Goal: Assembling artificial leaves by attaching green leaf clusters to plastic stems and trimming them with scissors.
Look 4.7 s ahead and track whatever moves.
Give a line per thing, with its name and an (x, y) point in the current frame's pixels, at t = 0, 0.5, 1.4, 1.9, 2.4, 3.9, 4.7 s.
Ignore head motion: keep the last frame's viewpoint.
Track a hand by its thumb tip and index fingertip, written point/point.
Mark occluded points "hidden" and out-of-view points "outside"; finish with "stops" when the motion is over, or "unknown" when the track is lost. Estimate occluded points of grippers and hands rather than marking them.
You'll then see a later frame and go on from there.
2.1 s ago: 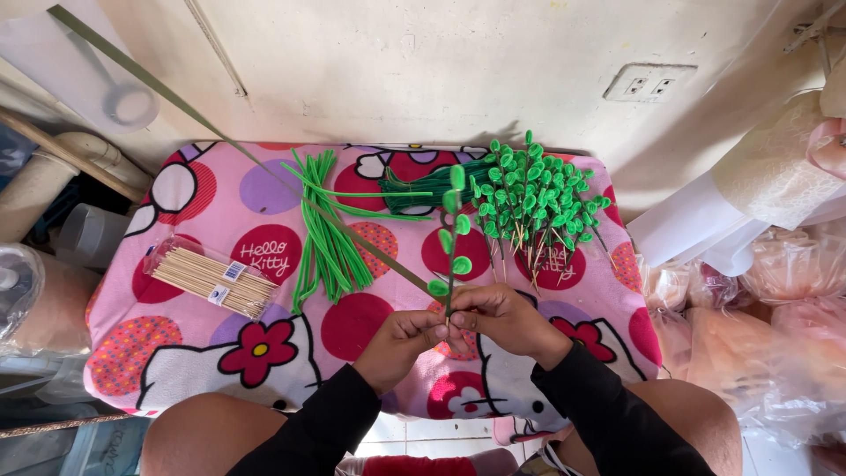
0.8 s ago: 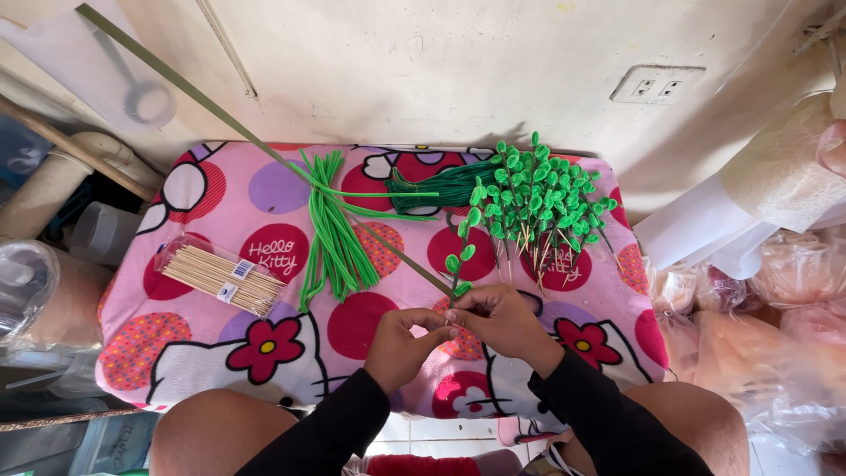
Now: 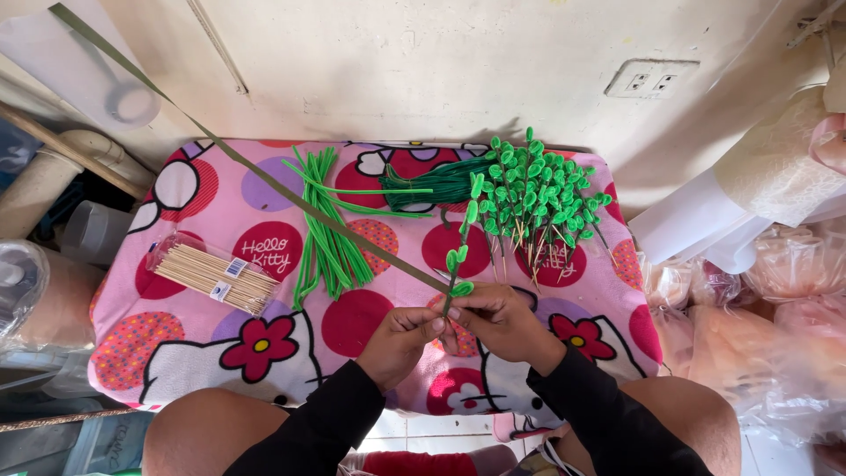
green leaf sprig on a stem: (461, 254) (428, 239) (377, 231) (412, 249) (393, 258) (341, 260) (344, 267)
scissors with dark blue handles: hidden (482, 294) (483, 287) (490, 280) (489, 285) (456, 338) (453, 340)
long olive floral tape strip: (258, 171) (247, 168) (229, 179) (243, 173) (236, 179) (223, 167) (215, 182)
left hand: (445, 321)/(453, 338) (418, 292)/(427, 295) (408, 289)/(413, 280) (445, 316)/(455, 307) (406, 288)/(405, 275) (366, 271)/(367, 288) (365, 276)/(374, 282)
right hand: (448, 312)/(439, 320) (488, 280)/(481, 270) (500, 314)/(496, 303) (450, 316)/(457, 318) (457, 324)/(475, 303) (452, 366)/(480, 368) (467, 368)/(487, 369)

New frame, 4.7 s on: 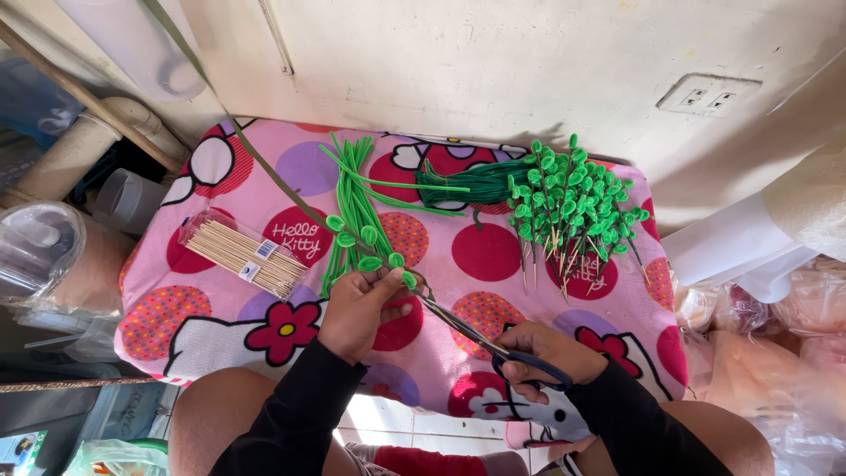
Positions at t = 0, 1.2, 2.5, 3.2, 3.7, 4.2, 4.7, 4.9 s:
green leaf sprig on a stem: (379, 259) (369, 256) stops
scissors with dark blue handles: (486, 344) (477, 342) (472, 342) (470, 341) (467, 338) (468, 335) (469, 345) (468, 343)
left hand: (400, 270)/(408, 278) (391, 266)/(402, 272) (389, 269)/(389, 276) (385, 268)/(387, 273) (384, 268)/(388, 268) (385, 268)/(388, 275) stops
right hand: (501, 374)/(518, 377) (478, 371)/(509, 372) (470, 368)/(505, 367) (465, 368)/(505, 363) (463, 366)/(499, 352) (458, 362)/(499, 357) (462, 369)/(503, 374) (458, 367)/(501, 374)

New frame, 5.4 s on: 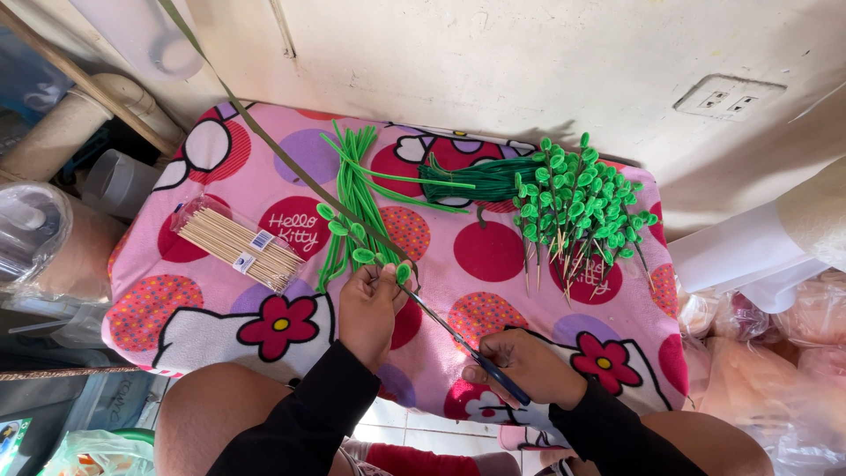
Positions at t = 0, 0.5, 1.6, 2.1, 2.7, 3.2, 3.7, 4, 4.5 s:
green leaf sprig on a stem: (373, 251) (376, 251) (447, 280) (451, 278) (443, 275) (433, 273) (428, 275) (432, 269) (575, 191)
scissors with dark blue handles: (467, 346) (482, 314) (503, 306) stops
left hand: (390, 266)/(392, 276) (394, 265)/(396, 276) (450, 294)/(449, 300) (467, 304)/(468, 300) (462, 309)/(466, 316) (458, 303)/(461, 306) (452, 300)/(455, 299) (464, 302)/(461, 292) (466, 308)/(457, 291)
right hand: (457, 371)/(496, 381) (491, 339)/(509, 339) (468, 325)/(458, 343) (472, 318)/(465, 339) (461, 329)/(455, 351) (454, 333)/(451, 357) (455, 334)/(455, 361) (464, 329)/(470, 358) (582, 258)/(614, 252)

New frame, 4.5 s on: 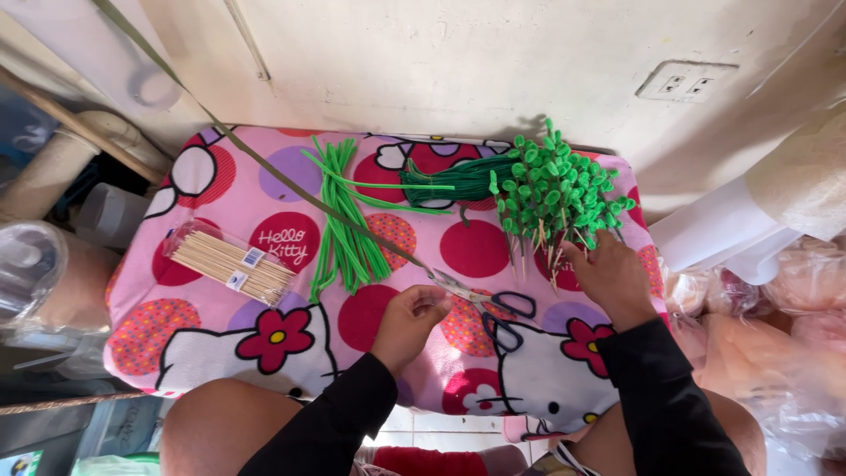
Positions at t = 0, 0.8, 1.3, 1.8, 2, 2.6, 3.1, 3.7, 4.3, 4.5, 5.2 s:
small bunch of bright green pipe cleaners: (382, 196) (382, 196) (382, 196) (382, 196) (382, 196) (384, 208) (390, 211) (410, 223) (426, 242) (404, 254) (398, 258)
large bundle of bright green pipe cleaners: (342, 221) (342, 221) (342, 221) (342, 221) (342, 221) (340, 215) (346, 218) (361, 222) (378, 220) (381, 210) (345, 206)
left hand: (454, 306)/(444, 291) (368, 278)/(348, 283) (329, 255)/(317, 262) (327, 261)/(319, 263) (333, 260)/(323, 259) (373, 279)/(366, 248) (384, 283)/(373, 247) (386, 287)/(372, 247) (378, 282)/(370, 269) (372, 257)/(373, 258) (373, 255)/(374, 225)
right hand: (564, 249)/(596, 240) (480, 327)/(491, 300) (478, 328)/(491, 302) (460, 293)/(466, 254) (428, 222)/(429, 175) (434, 240)/(437, 230) (446, 257)/(446, 245) (459, 264)/(466, 269) (472, 305)/(467, 300) (427, 315)/(443, 335) (472, 326)/(474, 348)

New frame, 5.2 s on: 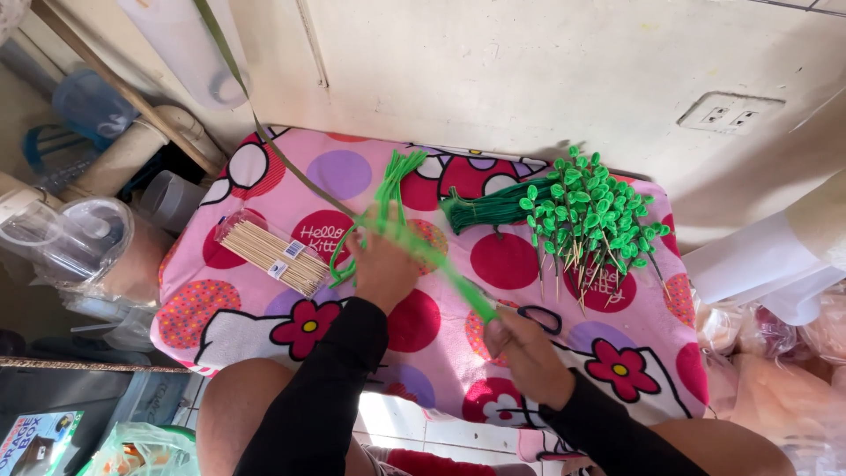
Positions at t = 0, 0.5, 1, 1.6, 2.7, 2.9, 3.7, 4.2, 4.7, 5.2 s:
small bunch of bright green pipe cleaners: (434, 259) (449, 281) (467, 332) (472, 345) (483, 346) (484, 346) (484, 350) (481, 356) (501, 352) (538, 333)
left hand: (405, 257)/(408, 229) (451, 255)/(457, 270) (481, 279)/(491, 289) (495, 296)/(503, 303) (502, 306)/(512, 316) (503, 307)/(513, 317) (507, 305)/(514, 309) (507, 310)/(511, 312) (524, 328)/(527, 328) (531, 362)/(532, 365)
right hand: (500, 332)/(500, 353) (474, 368)/(480, 382) (506, 288)/(497, 279) (498, 294)/(490, 286) (510, 276)/(503, 273) (508, 276)/(499, 270) (505, 284)/(496, 279) (500, 288)/(493, 281) (533, 263)/(525, 263) (592, 237)/(578, 242)

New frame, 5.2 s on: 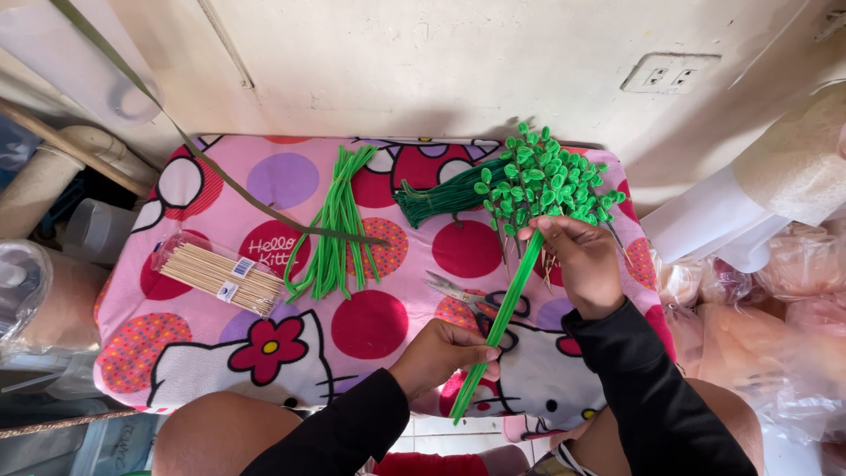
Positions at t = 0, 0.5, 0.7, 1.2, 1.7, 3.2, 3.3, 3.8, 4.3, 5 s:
small bunch of bright green pipe cleaners: (500, 325) (517, 302) (501, 292) (474, 315) (516, 315) (504, 363) (509, 364) (514, 366) (490, 344) (515, 332)
left hand: (497, 354)/(499, 357) (494, 366)/(494, 374) (493, 365)/(488, 375) (486, 309)/(501, 288) (484, 359)/(529, 355) (489, 331)/(509, 322) (494, 347)/(508, 332) (507, 368)/(518, 362) (471, 324)/(484, 313) (505, 380)/(529, 373)
right hand: (542, 220)/(529, 227) (568, 198)/(553, 205) (562, 203)/(547, 208) (478, 241)/(470, 248) (558, 197)/(543, 209) (472, 253)/(465, 261) (474, 249)/(467, 263) (472, 249)/(463, 258) (457, 257)/(448, 264) (526, 213)/(516, 221)

